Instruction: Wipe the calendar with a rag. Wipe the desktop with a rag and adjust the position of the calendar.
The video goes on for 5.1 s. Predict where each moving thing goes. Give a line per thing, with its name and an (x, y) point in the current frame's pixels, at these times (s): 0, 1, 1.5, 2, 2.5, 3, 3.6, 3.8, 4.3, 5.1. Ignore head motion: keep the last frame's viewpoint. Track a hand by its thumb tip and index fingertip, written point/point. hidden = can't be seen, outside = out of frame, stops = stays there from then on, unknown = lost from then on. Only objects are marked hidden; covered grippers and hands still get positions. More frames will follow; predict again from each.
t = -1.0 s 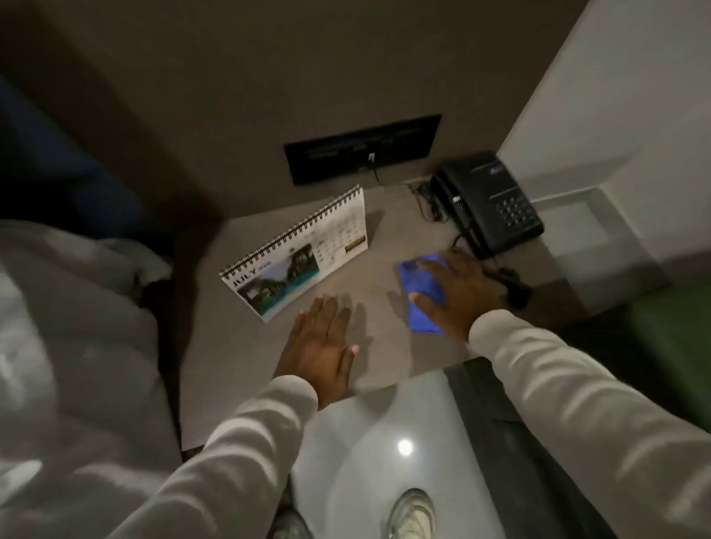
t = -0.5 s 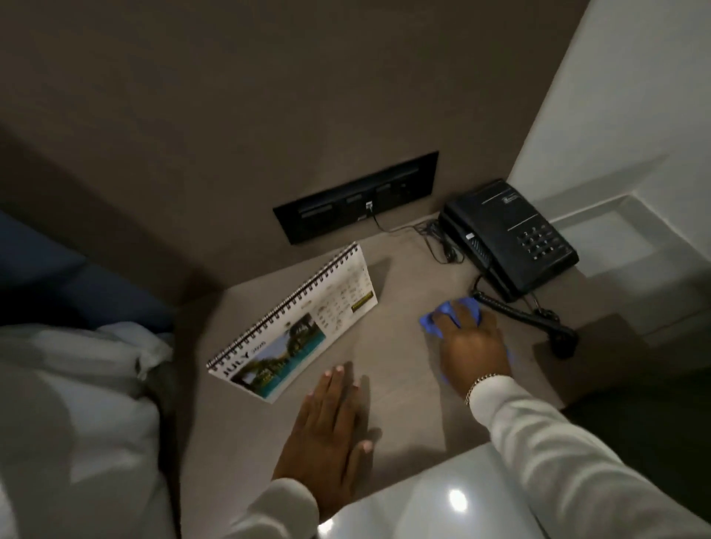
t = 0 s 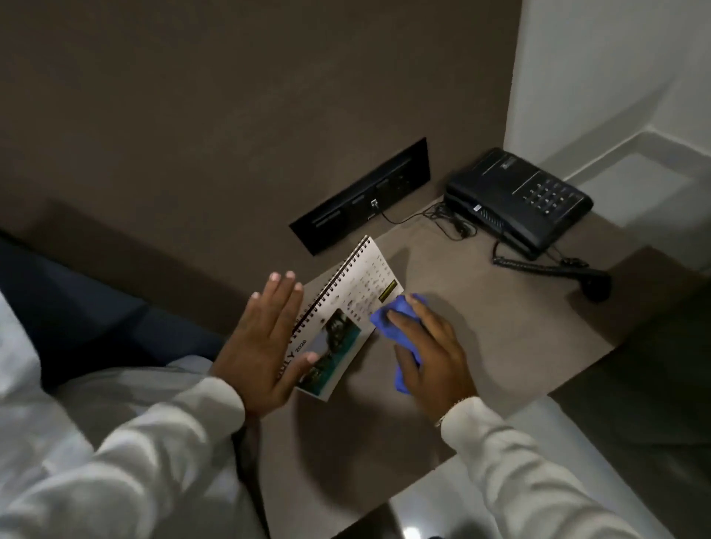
blue rag: (402, 336) (341, 328) (359, 302) (369, 287) (372, 299) (369, 299) (356, 297) (360, 328) (368, 397) (480, 315)
left hand: (317, 347)/(299, 285) (325, 370)/(324, 289) (324, 366)/(326, 291) (323, 366)/(327, 289) (323, 371)/(328, 290) (322, 374)/(328, 292) (324, 376)/(327, 289) (324, 379)/(327, 291) (323, 365)/(325, 289) (319, 352)/(291, 292)
right hand: (401, 345)/(393, 312) (323, 342)/(333, 311) (348, 303)/(360, 277) (360, 284)/(373, 255) (368, 295)/(379, 268) (363, 297)/(374, 268) (356, 298)/(360, 263) (359, 332)/(367, 302) (373, 391)/(357, 360) (446, 347)/(454, 297)

